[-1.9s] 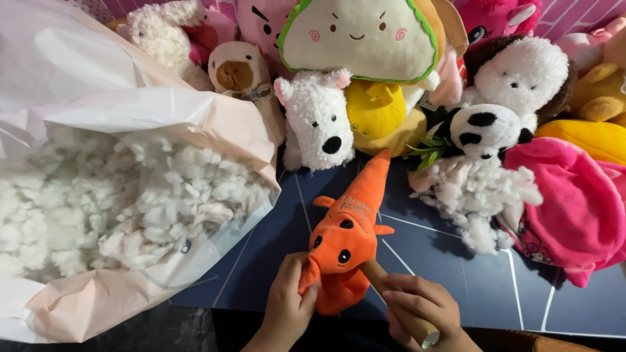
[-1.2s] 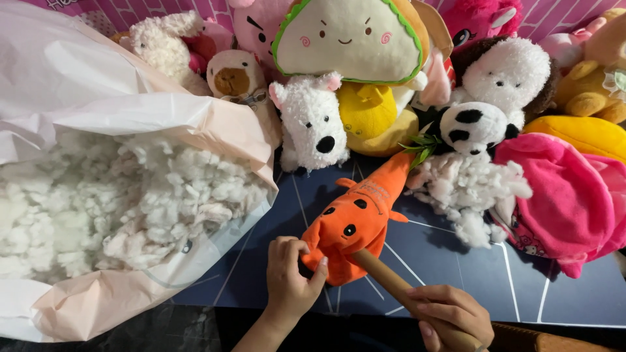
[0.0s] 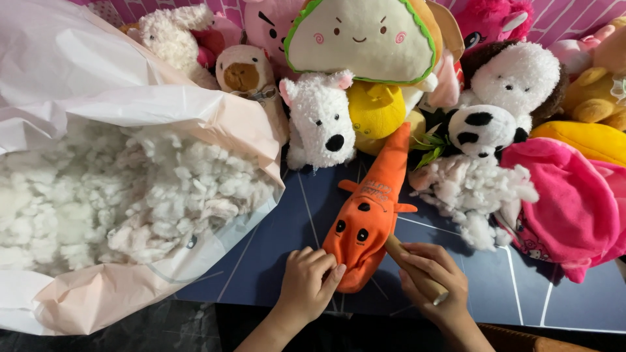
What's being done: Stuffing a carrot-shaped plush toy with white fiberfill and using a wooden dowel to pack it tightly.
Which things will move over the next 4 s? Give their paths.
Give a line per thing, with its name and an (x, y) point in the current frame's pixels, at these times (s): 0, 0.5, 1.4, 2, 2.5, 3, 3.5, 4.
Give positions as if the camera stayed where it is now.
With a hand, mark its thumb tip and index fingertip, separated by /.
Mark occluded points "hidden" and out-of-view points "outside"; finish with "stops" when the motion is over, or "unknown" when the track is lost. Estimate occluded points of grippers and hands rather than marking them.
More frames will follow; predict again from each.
orange carrot plush toy: (370, 205) (374, 206) (369, 206) (371, 211) (364, 209) (374, 218) (391, 248) (378, 226)
wooden dowel: (415, 266) (432, 263) (431, 270) (399, 288) (412, 282) (422, 317) (421, 326) (408, 297)
left hand: (343, 267)/(329, 281) (354, 270)/(332, 263) (324, 246)/(323, 259) (347, 267)/(332, 273) (361, 284)/(344, 281) (365, 287)/(362, 237) (343, 282)/(367, 268) (339, 261)/(329, 223)
right hand: (403, 271)/(402, 258) (423, 269)/(448, 251) (478, 285)/(465, 276) (388, 300)/(389, 288) (399, 278)/(397, 271) (430, 327)/(424, 318) (429, 342)/(425, 332) (422, 320)/(416, 310)

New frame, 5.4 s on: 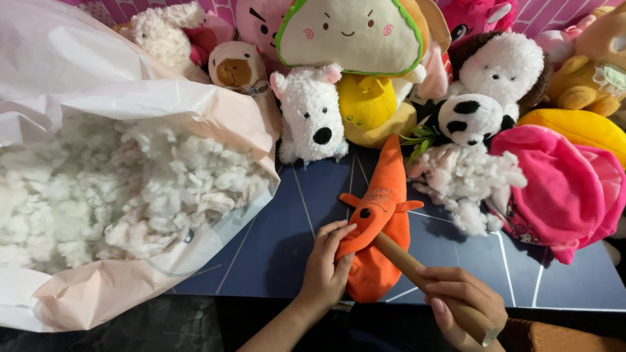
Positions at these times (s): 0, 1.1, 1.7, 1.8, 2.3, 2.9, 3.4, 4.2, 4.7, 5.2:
wooden dowel: (430, 286) (407, 285) (404, 285) (405, 287) (412, 280) (414, 286) (388, 253) (397, 281) (386, 257) (415, 290)
left hand: (351, 251)/(354, 226) (352, 253)/(360, 229) (353, 261)/(355, 224) (351, 262)/(353, 222) (353, 251)/(347, 221) (345, 249)/(349, 217) (353, 271)/(367, 235) (347, 269)/(358, 232) (351, 285)/(372, 244) (353, 278)/(373, 241)
right hand: (428, 295)/(420, 290) (400, 292)/(396, 294) (398, 291)/(394, 293) (402, 294)/(396, 295) (401, 285)/(400, 284) (409, 291)/(403, 293) (378, 251)/(379, 252) (388, 292)/(384, 293) (378, 257)/(376, 244) (407, 299)/(409, 291)

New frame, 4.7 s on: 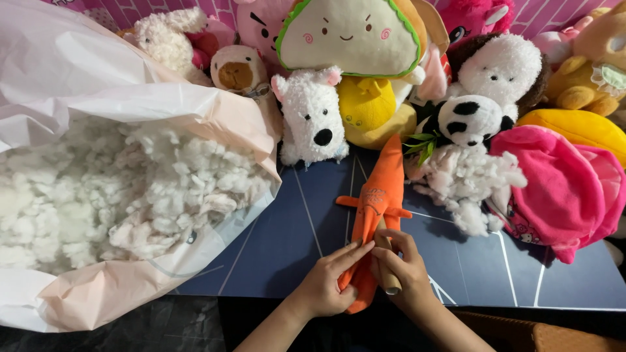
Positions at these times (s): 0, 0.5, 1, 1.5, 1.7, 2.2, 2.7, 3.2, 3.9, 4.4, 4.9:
wooden dowel: (385, 256) (413, 288) (399, 264) (397, 259) (431, 262) (440, 272) (414, 264) (432, 276) (405, 266) (433, 292) (418, 283)
left hand: (350, 284)/(371, 243) (352, 277)/(372, 240) (352, 279)/(376, 253) (356, 285)/(376, 254) (367, 278)/(370, 256) (352, 259)/(351, 236) (364, 267)/(358, 246) (382, 282)/(369, 262) (373, 278)/(357, 291) (363, 296)/(352, 303) (361, 261)/(342, 222)
right hand: (377, 256)/(375, 244) (406, 296)/(407, 289) (389, 275)/(389, 272) (384, 265)/(383, 261) (425, 268)/(421, 265) (442, 274)/(441, 273) (412, 273)/(409, 271) (426, 280)/(428, 280) (400, 270)/(396, 269) (426, 293)/(422, 288) (423, 303)/(423, 296)

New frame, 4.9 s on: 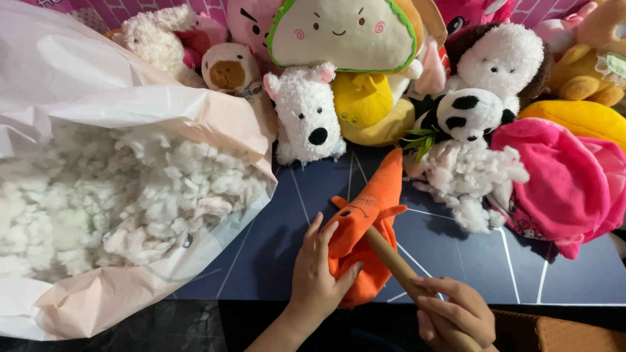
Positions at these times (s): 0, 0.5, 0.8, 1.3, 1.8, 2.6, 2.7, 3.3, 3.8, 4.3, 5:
orange carrot plush toy: (367, 220) (374, 221) (373, 214) (372, 217) (375, 216) (378, 209) (375, 209) (392, 237) (386, 232) (369, 217) (365, 200)
wooden dowel: (416, 286) (409, 294) (386, 266) (387, 272) (413, 296) (396, 268) (410, 274) (494, 237) (469, 218) (447, 197) (412, 168)
left hand: (359, 263)/(337, 225) (351, 273)/(358, 232) (357, 288)/(361, 238) (359, 294)/(364, 234) (355, 284)/(361, 234) (360, 289)/(370, 240) (352, 283)/(361, 239) (389, 332)/(415, 317) (341, 220)/(371, 190) (336, 228)/(345, 188) (340, 213)/(331, 178)
right hand: (421, 308)/(421, 300) (403, 300)/(402, 298) (378, 270)/(382, 272) (384, 271)/(385, 271) (414, 294)/(415, 293) (385, 261)/(388, 261) (403, 270)/(402, 268) (518, 243)/(515, 242) (480, 227)/(493, 227) (450, 229)/(458, 220) (476, 214)/(481, 199)

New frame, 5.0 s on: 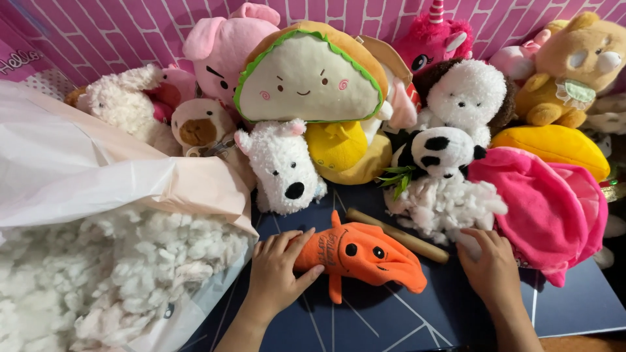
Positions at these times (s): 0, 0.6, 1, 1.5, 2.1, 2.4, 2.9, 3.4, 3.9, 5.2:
orange carrot plush toy: (347, 250) (347, 263) (336, 257) (338, 259) (337, 259) (342, 260) (354, 258) (338, 260) (323, 266) (326, 267)
clump of white fiberfill: (469, 244) (402, 236) (352, 255) (360, 253) (357, 253) (364, 252) hidden hidden hidden hidden
left hand: (323, 267)/(311, 229) (322, 274)/(316, 235) (318, 273)/(312, 235) (320, 273)/(314, 235) (308, 268)/(305, 233) (301, 273)/(309, 237) (311, 280)/(292, 226) (321, 258)/(324, 242) (299, 250)/(321, 240) (315, 254)/(336, 240)
right hand: (461, 247)/(464, 231) (415, 239)/(415, 224) (359, 267)/(353, 262) (368, 255)/(363, 250) (354, 259)/(362, 264) (364, 261)/(361, 254) (370, 254)/(367, 249) (346, 281)/(354, 288) (348, 284)/(352, 281) (372, 318)/(385, 308)

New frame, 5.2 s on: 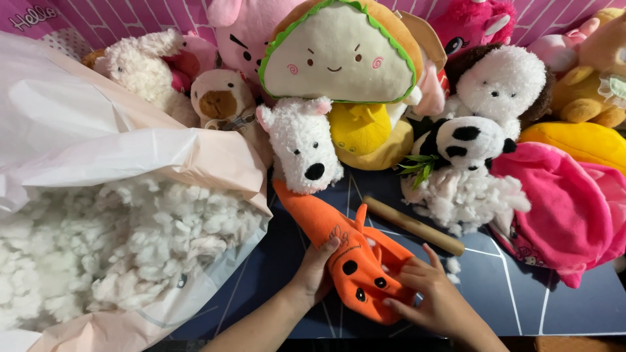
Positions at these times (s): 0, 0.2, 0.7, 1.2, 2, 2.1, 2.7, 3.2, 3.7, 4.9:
orange carrot plush toy: (344, 249) (350, 250) (348, 253) (352, 251) (340, 236) (340, 238) (342, 243) (336, 241) stops
small tuft of white fiberfill: (453, 268) (454, 268) (456, 269) (450, 254) (365, 229) (367, 231) hidden hidden hidden hidden
left hand: (336, 236)/(356, 224) (337, 237)/(346, 218) (338, 242)/(333, 220) (339, 239)/(324, 207) (339, 237)/(331, 215) (339, 236)/(331, 214) (339, 235)/(335, 215) (344, 244)/(340, 222) (342, 237)/(346, 216) (346, 242)/(352, 219)
right hand: (386, 302)/(399, 294) (407, 294)/(410, 293) (449, 283)/(451, 250) (445, 260)/(444, 252) (364, 249)/(358, 244) (363, 249)/(359, 245) (363, 237)/(363, 235) (348, 265)/(350, 258) (359, 263)/(357, 243) (353, 248)/(352, 249)

